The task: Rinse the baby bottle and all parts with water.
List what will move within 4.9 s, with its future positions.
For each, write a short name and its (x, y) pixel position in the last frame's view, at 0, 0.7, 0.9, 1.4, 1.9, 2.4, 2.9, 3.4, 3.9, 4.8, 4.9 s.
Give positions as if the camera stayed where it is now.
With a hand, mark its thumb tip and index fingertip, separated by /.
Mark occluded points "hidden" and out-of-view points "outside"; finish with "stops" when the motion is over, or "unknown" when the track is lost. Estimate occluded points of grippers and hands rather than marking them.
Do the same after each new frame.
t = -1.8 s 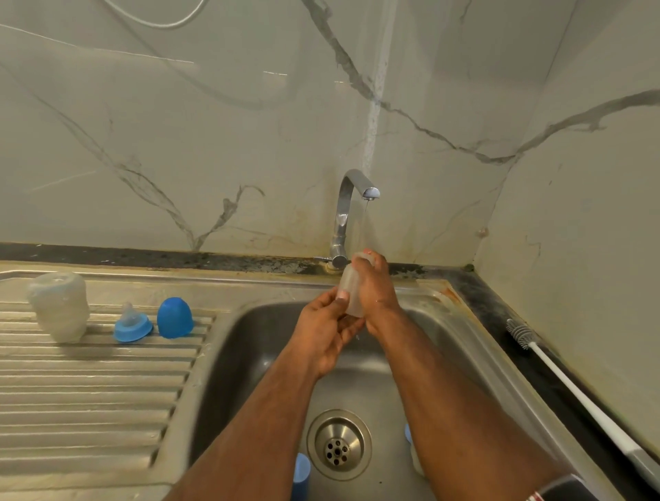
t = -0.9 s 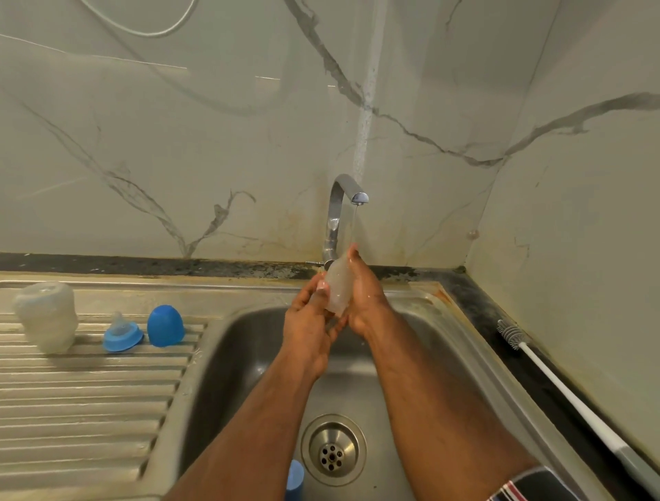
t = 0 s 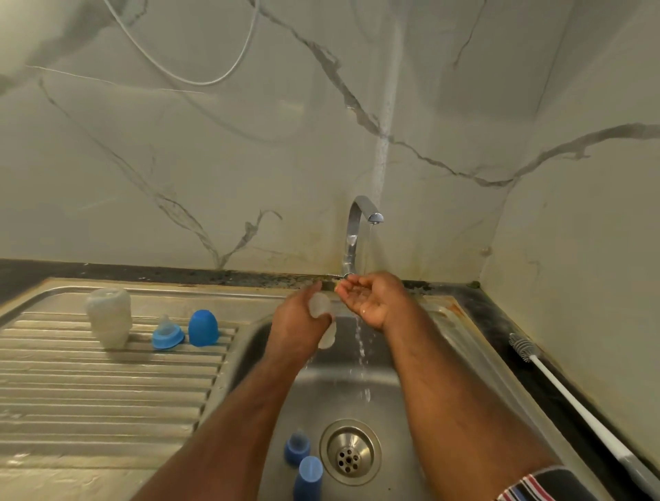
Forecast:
translucent baby bottle: (324, 320) (322, 332) (265, 327) (92, 345) (87, 347) (94, 357) stops
light blue bottle cap: (308, 478) (308, 478) (308, 478) (308, 478) (308, 478) (308, 478) (311, 480) (366, 319) (359, 307) (352, 297) (348, 299)
left hand: (332, 310)/(320, 282) (331, 339)/(315, 298) (269, 333)/(258, 301) (68, 355)/(69, 323) (85, 349)/(84, 311) (211, 349)/(223, 332) (298, 441)/(309, 412) (347, 333)/(347, 321) (338, 304)/(347, 305) (353, 311)/(358, 300) (349, 313)/(355, 302)
right hand: (355, 287)/(342, 282) (329, 347)/(323, 304) (256, 338)/(269, 299) (70, 359)/(95, 307) (79, 362)/(102, 306) (235, 347)/(238, 347) (301, 475)/(321, 454) (352, 338)/(360, 320) (345, 322)/(360, 296) (353, 290)/(350, 287) (345, 297)/(349, 283)

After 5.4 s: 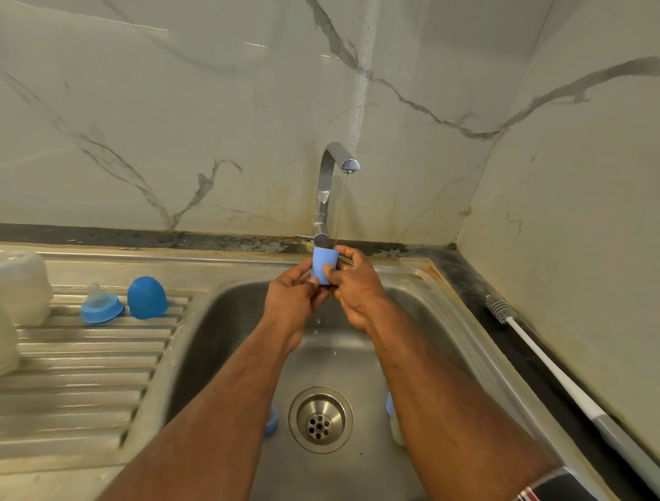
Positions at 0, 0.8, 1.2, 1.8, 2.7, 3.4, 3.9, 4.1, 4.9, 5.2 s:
light blue bottle cap: (325, 264) (334, 254) (324, 262) (330, 257) (287, 273) (318, 304) (305, 288) (304, 285) (318, 296) (321, 294)
light blue ring with nipple: (271, 419) (271, 419) (271, 419) (271, 419) (331, 288) (328, 274) (330, 269) stops
left hand: (318, 281)/(319, 263) (303, 269)/(312, 269) (315, 269)/(318, 256) (323, 262)/(320, 253) (296, 277)/(295, 250) (328, 280)/(322, 265) (311, 276)/(304, 259) (316, 273)/(302, 262) (330, 280)/(333, 260) (329, 290)/(331, 259)
right hand: (320, 270)/(334, 253) (315, 259)/(339, 241) (325, 249)/(322, 247) (330, 254)/(324, 258) (335, 285)/(329, 277) (331, 269)/(330, 261) (325, 272)/(334, 252) (326, 277)/(336, 251) (316, 283)/(328, 257) (332, 260)/(333, 263)

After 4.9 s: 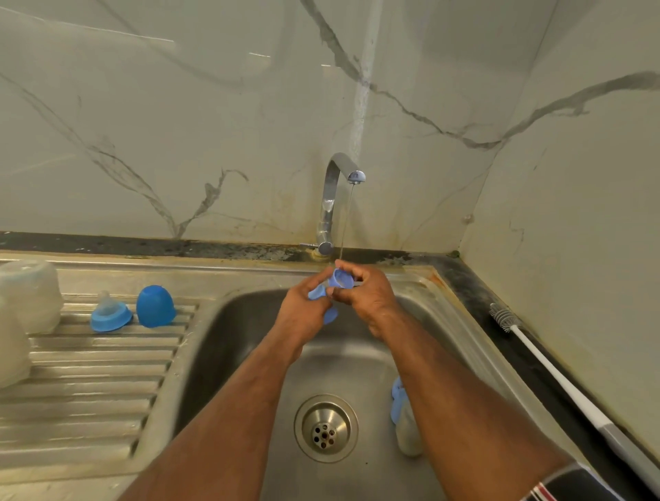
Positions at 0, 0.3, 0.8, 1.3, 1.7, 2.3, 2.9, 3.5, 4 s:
light blue bottle cap: (324, 305) (327, 302) (308, 284) (250, 295) (97, 338) (110, 340) (92, 347) (71, 356) (71, 356)
light blue ring with nipple: (342, 279) (340, 280) (344, 264) (308, 293) (131, 345) (134, 354) stops
translucent baby bottle: (408, 432) (408, 432) (408, 432) (408, 432) (408, 432) (408, 432) (408, 432) (383, 374) (363, 329)
left hand: (336, 288)/(339, 269) (335, 299)/(337, 268) (320, 293)/(306, 271) (250, 306)/(242, 274) (87, 352)/(83, 311) (110, 343)/(92, 301) (82, 362)/(80, 320) (283, 366)/(287, 337) (342, 322)/(331, 331)
right hand: (322, 291)/(333, 266) (337, 269)/(338, 271) (329, 268)/(335, 259) (295, 294)/(306, 278) (120, 356)/(140, 330) (165, 340)/(180, 315) (143, 367)/(149, 353) (317, 368)/(322, 350) (350, 314)/(370, 314)

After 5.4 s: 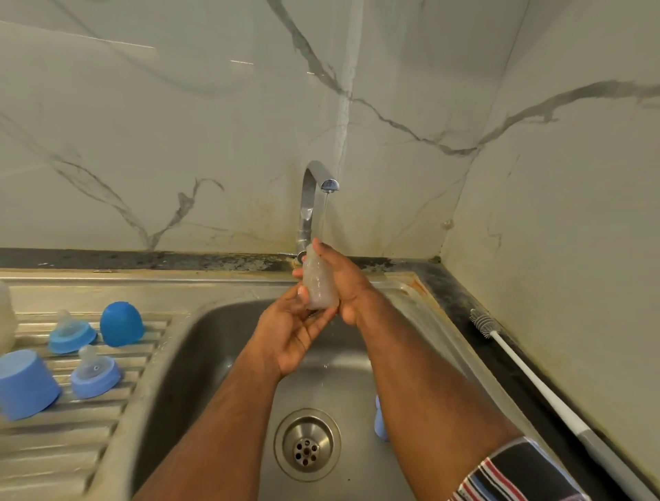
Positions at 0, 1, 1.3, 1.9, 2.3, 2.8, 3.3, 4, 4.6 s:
translucent baby bottle: (320, 279) (311, 280) (311, 289) (310, 283) (311, 281) (300, 271) (312, 298) (312, 290) (316, 289)
left hand: (306, 289)/(320, 283) (281, 290)/(291, 292) (283, 289)/(293, 291) (285, 290)/(296, 293) (312, 294)/(317, 285) (295, 279)/(316, 283) (294, 288)/(310, 295) (281, 288)/(298, 290) (305, 294)/(318, 293)
right hand: (310, 242)/(301, 261) (293, 273)/(315, 257) (294, 279)/(311, 260) (301, 270)/(318, 250) (301, 249)/(300, 265) (297, 259)/(298, 264) (298, 265)/(309, 267) (296, 271)/(310, 263) (311, 247)/(315, 252)

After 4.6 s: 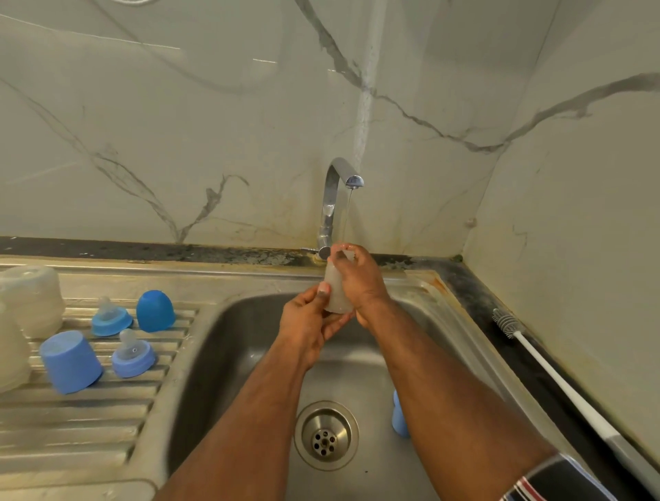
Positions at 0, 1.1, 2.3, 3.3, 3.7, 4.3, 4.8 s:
translucent baby bottle: (338, 283) (335, 278) (307, 300) outside outside stops
light blue bottle cap: (399, 421) (399, 421) (399, 421) (399, 421) (399, 421) (387, 410) (378, 400)
left hand: (327, 288)/(339, 288) (312, 282)/(323, 289) (314, 306)/(295, 261) outside outside (286, 392)/(288, 359) (332, 363)/(323, 349)
right hand: (334, 242)/(337, 247) (315, 272)/(336, 259) (306, 319)/(309, 283) outside outside/(14, 351) (328, 371)/(335, 361) (362, 388)/(371, 381)

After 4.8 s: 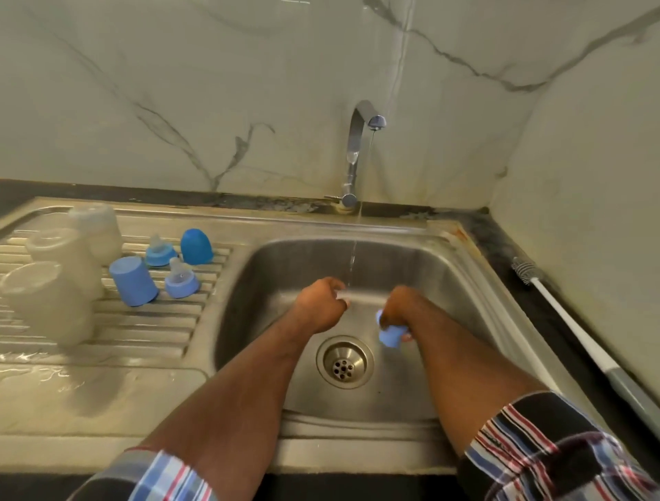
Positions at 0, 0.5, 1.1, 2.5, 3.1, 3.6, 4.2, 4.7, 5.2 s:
light blue bottle cap: (392, 334) (374, 262) (352, 237) (354, 246) (346, 223) (345, 227) (360, 228) (355, 232) (359, 234)
light blue ring with nipple: (382, 318) (339, 243) (340, 257) (333, 258) (343, 258) (336, 257) (347, 254) (333, 245) (338, 248)
left hand: (351, 300)/(343, 288) (352, 248)/(342, 237) (352, 240)/(347, 237) (335, 239)/(339, 238) (346, 232)/(355, 234) (336, 233)/(342, 227) (347, 229)/(355, 232) (347, 235)/(343, 223) (341, 235)/(348, 228)
right hand: (378, 324)/(387, 320) (373, 252)/(372, 249) (358, 235)/(356, 226) (341, 246)/(353, 232) (350, 204)/(345, 212) (345, 225)/(356, 218) (355, 217)/(356, 228) (345, 250)/(352, 236) (348, 249)/(357, 215)

